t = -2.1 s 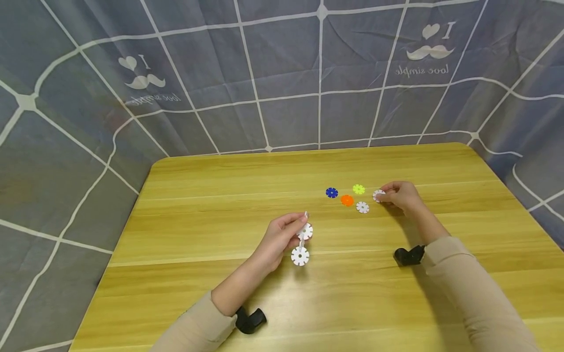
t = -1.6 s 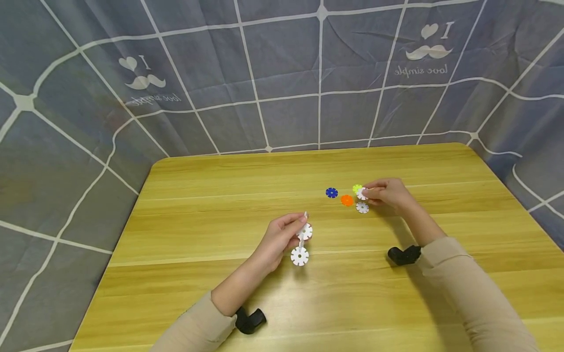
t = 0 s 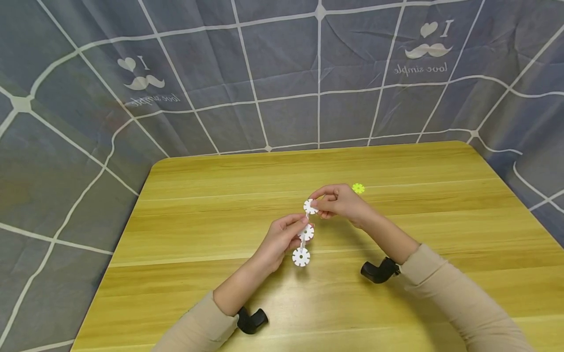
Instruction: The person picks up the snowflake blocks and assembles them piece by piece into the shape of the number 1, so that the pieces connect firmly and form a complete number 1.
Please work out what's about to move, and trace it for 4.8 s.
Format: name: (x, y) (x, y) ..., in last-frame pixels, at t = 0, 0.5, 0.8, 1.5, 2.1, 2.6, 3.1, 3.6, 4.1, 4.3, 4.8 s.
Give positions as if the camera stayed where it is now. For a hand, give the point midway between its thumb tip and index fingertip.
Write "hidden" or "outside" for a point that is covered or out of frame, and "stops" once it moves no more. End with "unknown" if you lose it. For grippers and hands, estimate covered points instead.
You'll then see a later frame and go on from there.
white snowflake block: (311, 206) (309, 209) (308, 211) (311, 214) (311, 212) (310, 212) (310, 213) (311, 214) (311, 215) (309, 217) (306, 218)
right hand: (309, 204) (306, 207) (306, 208) (308, 212) (309, 211) (307, 211) (311, 212) (312, 213) (310, 215) stops

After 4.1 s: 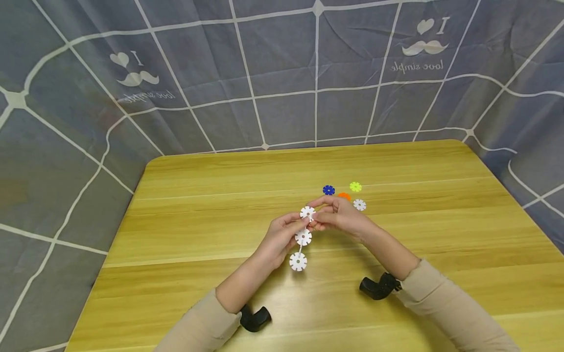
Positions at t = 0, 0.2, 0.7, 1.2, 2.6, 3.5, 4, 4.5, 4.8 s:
white snowflake block: (360, 204) (360, 204) (360, 204) (360, 204) (359, 203) (359, 202) (351, 203) (333, 200) (321, 200)
right hand: (307, 213) (306, 214) (304, 214) (310, 210) (358, 194) (355, 205) (348, 202) (330, 198) (319, 198)

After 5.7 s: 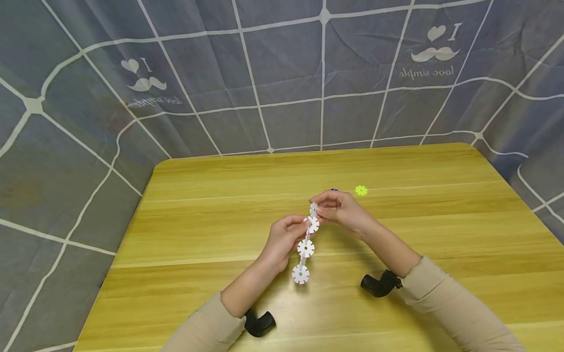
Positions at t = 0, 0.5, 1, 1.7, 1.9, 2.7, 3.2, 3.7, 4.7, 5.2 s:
white snowflake block: (314, 209) (308, 211) (306, 213) (306, 214) (306, 211) (309, 215) (308, 217) stops
right hand: (311, 207) (305, 207) (303, 210) (301, 211) (302, 208) (306, 213) (305, 215) (322, 206) (361, 190) (357, 193)

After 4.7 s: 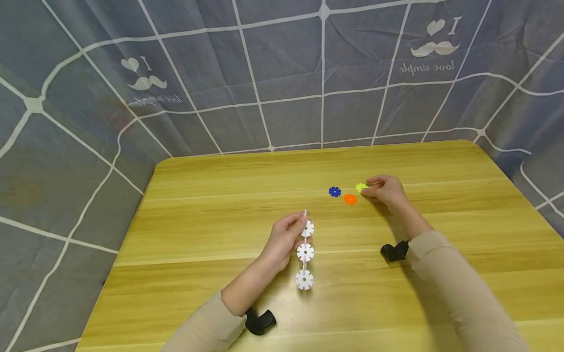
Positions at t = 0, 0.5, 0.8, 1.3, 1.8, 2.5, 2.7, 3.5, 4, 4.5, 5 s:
neon yellow snowflake block: (361, 188) (360, 188) (360, 189) (349, 193) (328, 198) (312, 204) (309, 206) (310, 211) (313, 212) (309, 210) (307, 209)
right hand: (362, 187) (358, 191) (359, 191) (347, 190) (326, 196) (311, 204) stops

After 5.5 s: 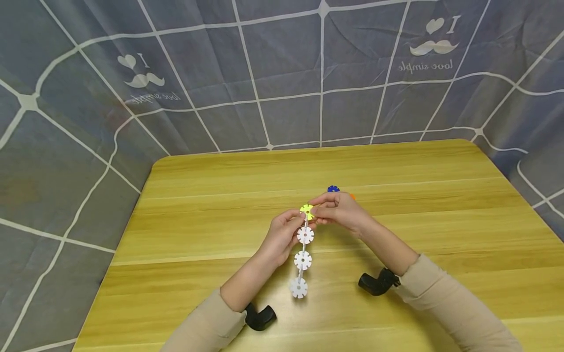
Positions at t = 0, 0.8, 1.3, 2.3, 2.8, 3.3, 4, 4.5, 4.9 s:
orange snowflake block: (352, 197) (352, 197) (352, 197) (348, 197) (346, 199) (341, 201) (330, 198) (320, 197) (312, 199)
right hand: (309, 209) (325, 198) (343, 187) (344, 199) (344, 200) (339, 199) (329, 194) (318, 194) (310, 197)

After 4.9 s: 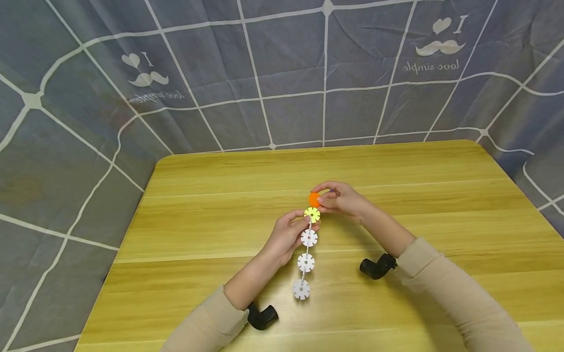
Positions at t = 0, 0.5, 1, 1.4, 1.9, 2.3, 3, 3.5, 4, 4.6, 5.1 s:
white snowflake block chain: (306, 262) (305, 263) (306, 264) (306, 265) (301, 268) (297, 269) (295, 265) (300, 266) (310, 267) (303, 275) (308, 276)
white snowflake block: (308, 238) (308, 237) (309, 240) (309, 240) (304, 243) (302, 244) (303, 240) (305, 240) (311, 241) (305, 248) (307, 250)
white snowflake block: (310, 226) (310, 226) (311, 228) (310, 229) (306, 231) (303, 232) (305, 228) (308, 227) (312, 228) (306, 236) (307, 237)
neon yellow snowflake block: (312, 214) (311, 215) (313, 216) (311, 217) (309, 219) (307, 220) (309, 216) (311, 216) (314, 219) (311, 226) (308, 227)
orange snowflake block: (315, 199) (314, 200) (313, 203) (312, 206) (309, 209) (307, 210) (310, 204) (312, 204) (313, 206) (309, 210) (306, 212)
right hand: (313, 197) (313, 198) (311, 200) (308, 201) (305, 204) (304, 206) (307, 203) (307, 205) (310, 208) (306, 213) (320, 208)

